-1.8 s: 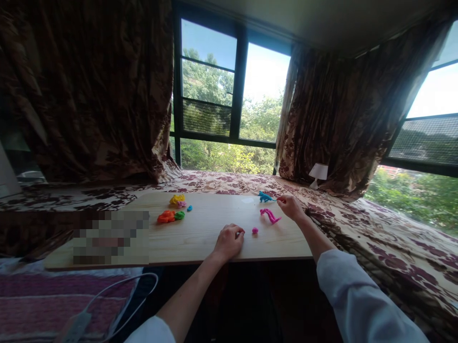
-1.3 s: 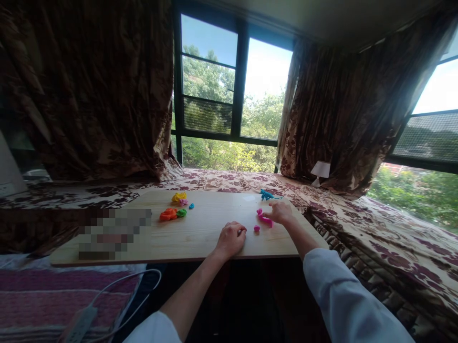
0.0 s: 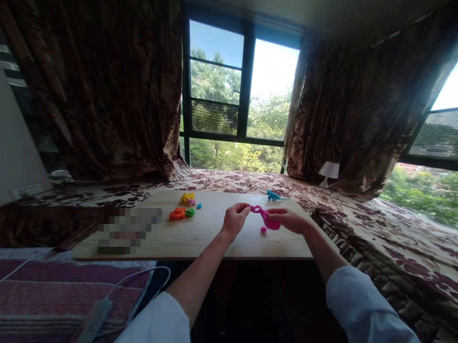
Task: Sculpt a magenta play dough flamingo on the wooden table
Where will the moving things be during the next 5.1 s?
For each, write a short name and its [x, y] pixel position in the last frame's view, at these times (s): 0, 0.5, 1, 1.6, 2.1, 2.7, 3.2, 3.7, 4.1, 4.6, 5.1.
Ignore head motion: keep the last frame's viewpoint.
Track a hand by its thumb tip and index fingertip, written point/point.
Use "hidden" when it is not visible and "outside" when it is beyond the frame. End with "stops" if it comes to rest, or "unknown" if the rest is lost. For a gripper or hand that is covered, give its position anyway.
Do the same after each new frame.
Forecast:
looped magenta dough flamingo figure: [268, 218] [277, 218] stops
magenta dough lump / disc: [263, 230] [263, 230] [263, 230] hidden hidden hidden hidden hidden [249, 244] stops
small magenta dough piece: [253, 209] [241, 228] [239, 226] [229, 222] [232, 217] stops
left hand: [252, 207]/[252, 206] [241, 228]/[241, 227] [242, 229]/[241, 228] [230, 225]/[231, 220] [222, 224]/[225, 222] [224, 225]/[225, 223] [224, 225]/[226, 224] [228, 227]/[231, 225] [243, 247]/[250, 244] [243, 248]/[251, 241] [247, 253]/[252, 249]
right hand: [270, 217]/[263, 215] [280, 218]/[276, 216] unknown

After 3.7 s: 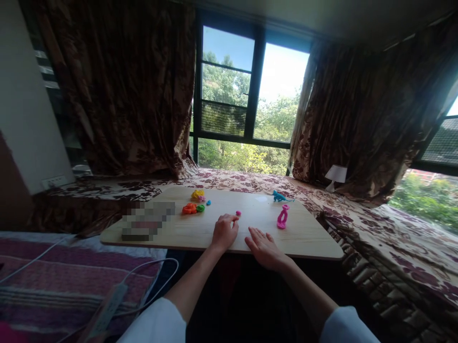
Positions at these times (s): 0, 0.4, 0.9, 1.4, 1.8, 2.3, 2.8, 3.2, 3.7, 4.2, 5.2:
left hand: [236, 222]/[240, 221] [251, 241]/[257, 239] [251, 241]/[258, 236] [254, 246]/[259, 243] [253, 244]/[257, 242] [255, 246]/[258, 241] [252, 243]/[257, 239] [252, 245]/[256, 243] [252, 245]/[257, 241] [252, 244]/[256, 243] [246, 243]/[251, 242]
right hand: [248, 241]/[249, 229] [258, 220]/[252, 220] [266, 252]/[254, 236] [262, 253]/[254, 243] [271, 250]/[257, 235] [266, 251]/[257, 245] [268, 247]/[257, 239] [260, 242]/[258, 244] [269, 244]/[264, 246] [268, 243]/[262, 242] [262, 244]/[254, 245]

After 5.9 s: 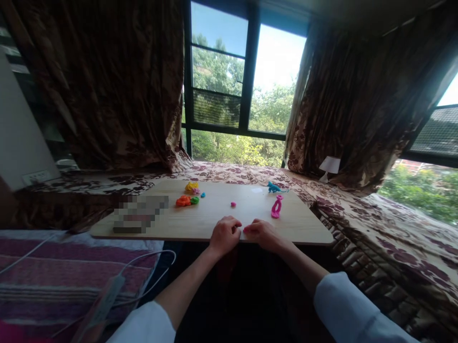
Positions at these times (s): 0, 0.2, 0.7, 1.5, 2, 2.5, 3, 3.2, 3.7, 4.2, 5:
magenta dough lump / disc: [246, 231] [246, 226] [249, 223] [244, 209] [247, 214] [248, 216] [250, 218] [250, 218] [245, 215] [245, 212] [246, 211]
left hand: [236, 229]/[241, 227] [235, 229]/[240, 227] [246, 224]/[243, 226] [246, 212]/[247, 211] [245, 214]/[248, 212] [245, 214]/[247, 216] [248, 216]/[250, 215] [247, 217]/[250, 217] [243, 213]/[245, 212] [246, 215]/[248, 216] [246, 216]/[247, 214]
right hand: [251, 229]/[244, 229] [251, 228]/[245, 229] [254, 225]/[245, 223] [251, 209]/[245, 211] [251, 211]/[246, 214] stops

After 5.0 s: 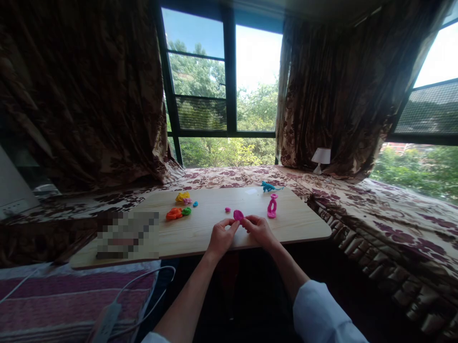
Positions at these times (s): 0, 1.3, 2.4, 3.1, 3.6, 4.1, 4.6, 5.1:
looped magenta dough flamingo figure: [272, 207] [272, 207] [272, 207] [272, 207] [272, 207] [272, 207] [272, 207] [260, 206]
magenta dough lump / disc: [239, 217] [241, 220] [244, 227] [241, 228] [242, 229] [240, 225] [242, 225] [234, 223]
left hand: [240, 223]/[242, 220] [240, 222]/[243, 219] [240, 224]/[243, 222] [237, 222]/[240, 219] [239, 224]/[242, 220] [235, 220]/[238, 217] [239, 223]/[238, 219] [233, 219]/[232, 216]
right hand: [244, 220]/[240, 223] [244, 220]/[240, 221] [244, 221]/[240, 223] [244, 222]/[241, 220] [243, 222]/[241, 223] [245, 221]/[244, 220] [282, 211]/[282, 208] [261, 209]/[261, 209]

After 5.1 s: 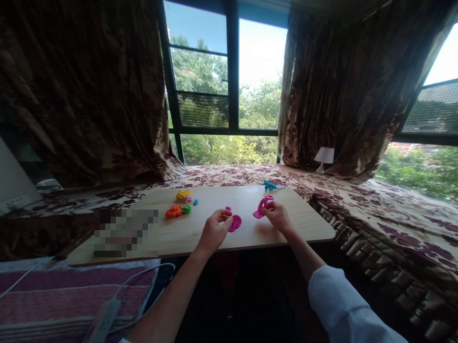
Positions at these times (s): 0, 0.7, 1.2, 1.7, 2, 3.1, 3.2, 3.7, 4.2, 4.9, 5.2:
looped magenta dough flamingo figure: [263, 207] [241, 219] [240, 222] [240, 221] [242, 219] [235, 210] [226, 210] [226, 209] [228, 212] [227, 215] [224, 214]
magenta dough lump / disc: [235, 223] [232, 234] [231, 234] [231, 234] [232, 233] [238, 228] [234, 224] [234, 223] [239, 223] [242, 222] [239, 220]
left hand: [234, 219]/[233, 216] [227, 228]/[228, 229] [234, 241]/[241, 233] [231, 241]/[234, 227] [235, 224]/[234, 223] [238, 219]/[237, 218] [234, 216]/[232, 216] stops
right hand: [263, 209]/[263, 209] [239, 223]/[241, 224] [240, 223]/[242, 224] [240, 222]/[242, 225] [242, 220]/[242, 219] [246, 218]/[240, 223] [246, 220]/[241, 214] [242, 224]/[237, 221] [244, 218]/[241, 217] [245, 218]/[242, 216] [242, 221]/[240, 216]

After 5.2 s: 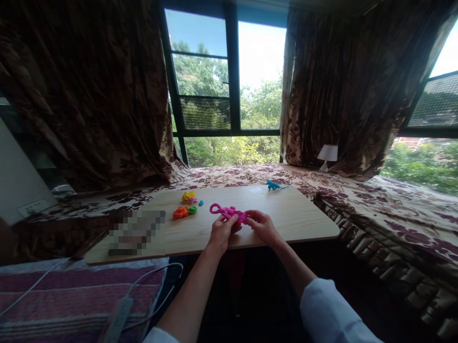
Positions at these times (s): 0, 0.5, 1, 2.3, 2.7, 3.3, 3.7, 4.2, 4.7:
looped magenta dough flamingo figure: [228, 212] [231, 215] [232, 216] [235, 214] [238, 212] [237, 210] [240, 213] [233, 210] [233, 210]
left hand: [239, 215]/[236, 214] [244, 218]/[240, 213] [244, 219]/[240, 212] [243, 217]/[240, 213] [244, 217]/[246, 218] [245, 217]/[246, 220] [246, 218]/[247, 220] [241, 215]/[241, 216] [240, 214]/[241, 218]
right hand: [246, 219]/[244, 214] [250, 217]/[245, 215] [245, 221]/[243, 218] [248, 218]/[245, 217] [249, 216]/[245, 216] [248, 216]/[245, 224] stops

